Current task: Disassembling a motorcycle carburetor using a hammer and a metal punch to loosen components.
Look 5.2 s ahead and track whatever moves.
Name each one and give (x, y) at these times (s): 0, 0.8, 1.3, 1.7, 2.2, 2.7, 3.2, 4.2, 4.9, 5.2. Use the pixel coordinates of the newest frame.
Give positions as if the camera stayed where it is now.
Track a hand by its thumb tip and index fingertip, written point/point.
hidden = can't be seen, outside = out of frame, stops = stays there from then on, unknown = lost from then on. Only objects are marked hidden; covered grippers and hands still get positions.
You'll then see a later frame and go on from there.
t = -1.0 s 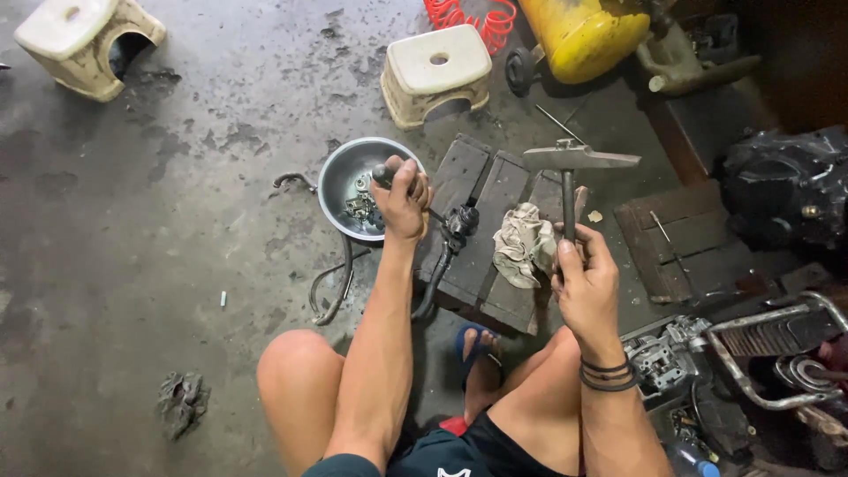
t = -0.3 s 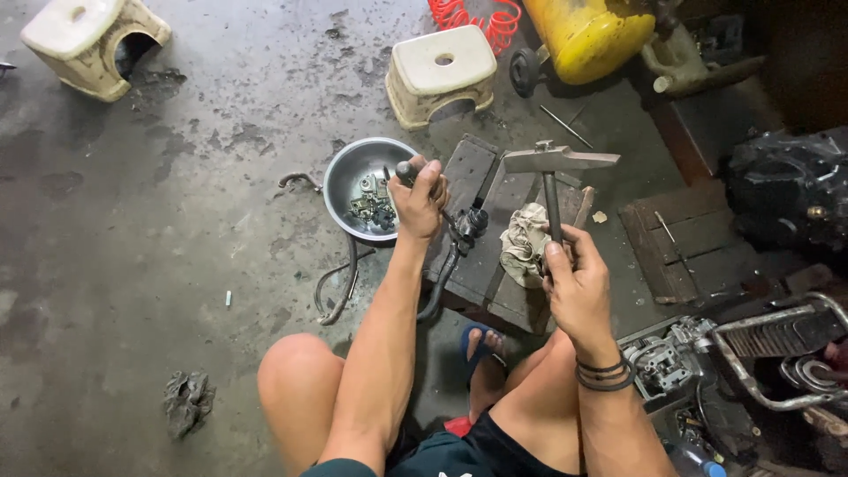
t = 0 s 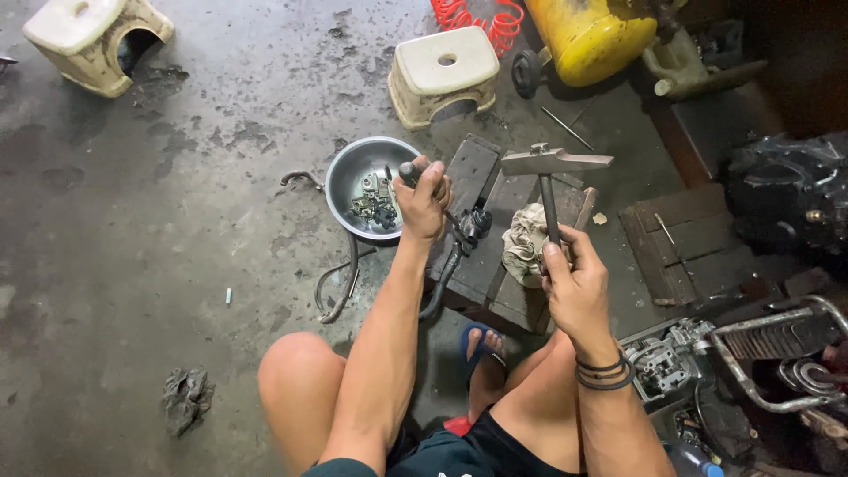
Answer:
dark-handled screwdriver punch: (425, 189) (425, 201) (426, 201) (422, 193) (418, 202) (425, 207) (428, 215) (424, 229) (429, 233) (437, 239)
left hand: (440, 161)/(430, 185) (380, 175)/(412, 172) (380, 172)/(411, 178) (394, 162)/(419, 175) (385, 173)/(408, 189) (392, 194)/(425, 191) (443, 205)/(442, 207) (439, 231)/(430, 222) (446, 235)/(438, 228) (454, 240)/(447, 231)
right hand: (553, 244)/(547, 230) (560, 240)/(558, 226) (563, 243)/(560, 229) (557, 241)/(555, 227) (550, 245)/(550, 227) (559, 244)/(558, 229) (559, 246)/(560, 230) (568, 249)/(567, 234) stops

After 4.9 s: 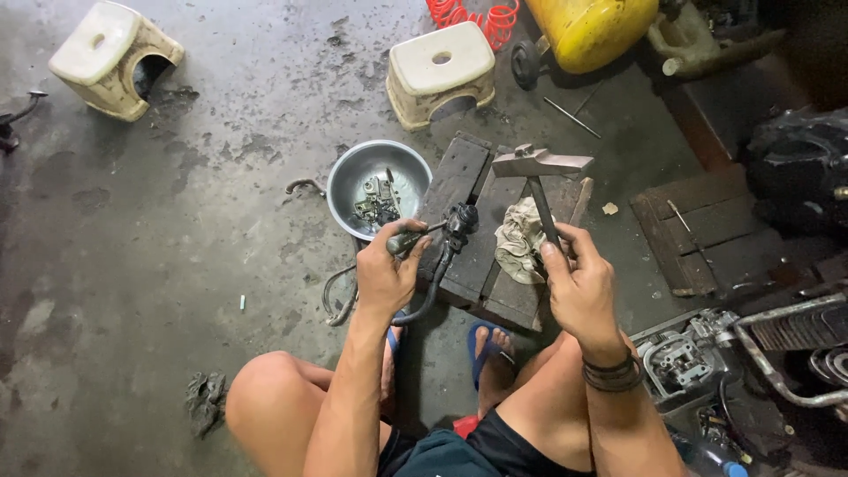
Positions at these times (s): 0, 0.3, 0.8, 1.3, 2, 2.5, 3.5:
metal hammer with dark handle: (539, 197) (541, 200) (519, 201) (504, 237) (446, 248) (414, 256) (419, 228)
dark-handled screwdriver punch: (412, 236) (420, 241) (420, 222) (435, 234) (423, 224) hidden hidden
left hand: (429, 236)/(420, 230) (437, 241)/(429, 232) (440, 225)/(432, 216) (449, 234)/(441, 224) (439, 225)/(425, 220) (423, 227)/(417, 247) (439, 224)/(419, 230)
right hand: (554, 242)/(553, 226) (554, 246)/(553, 230) (535, 251)/(536, 233) (541, 278)/(530, 255) (502, 276)/(504, 260) (469, 286)/(461, 256) (476, 261)/(486, 234)

